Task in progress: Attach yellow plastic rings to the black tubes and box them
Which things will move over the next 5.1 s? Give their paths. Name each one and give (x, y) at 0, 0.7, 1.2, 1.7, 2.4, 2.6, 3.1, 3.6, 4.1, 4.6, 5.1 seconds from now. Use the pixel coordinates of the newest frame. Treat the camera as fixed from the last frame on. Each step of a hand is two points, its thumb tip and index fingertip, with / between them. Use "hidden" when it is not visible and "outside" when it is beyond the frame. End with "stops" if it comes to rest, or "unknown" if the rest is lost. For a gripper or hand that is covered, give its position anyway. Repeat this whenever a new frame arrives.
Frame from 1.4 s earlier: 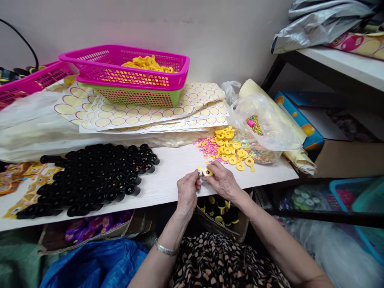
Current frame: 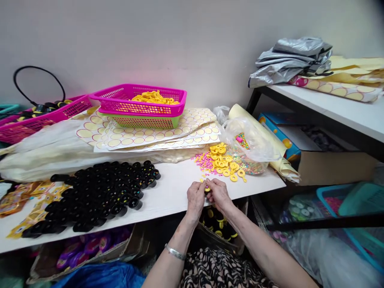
black tube with yellow ring: (207, 190) (208, 194) (222, 216) (235, 232) (231, 231) (227, 233) (224, 231) (229, 226) (231, 229) (232, 236) (230, 230)
left hand: (206, 181)/(207, 189) (215, 199)/(213, 191) (230, 230)/(230, 210) (240, 243)/(246, 232) (241, 251)/(241, 237) (236, 251)/(236, 234) (233, 250)/(232, 222) (237, 243)/(231, 214) (236, 245)/(232, 219) (242, 248)/(235, 227) (237, 239)/(235, 219)
right hand: (207, 179)/(208, 187) (210, 188)/(212, 190) (227, 204)/(219, 209) (237, 246)/(223, 222) (231, 238)/(222, 226) (231, 247)/(218, 225) (224, 240)/(215, 221) (233, 243)/(226, 216) (234, 249)/(231, 219) (233, 251)/(231, 226) (234, 244)/(231, 216)

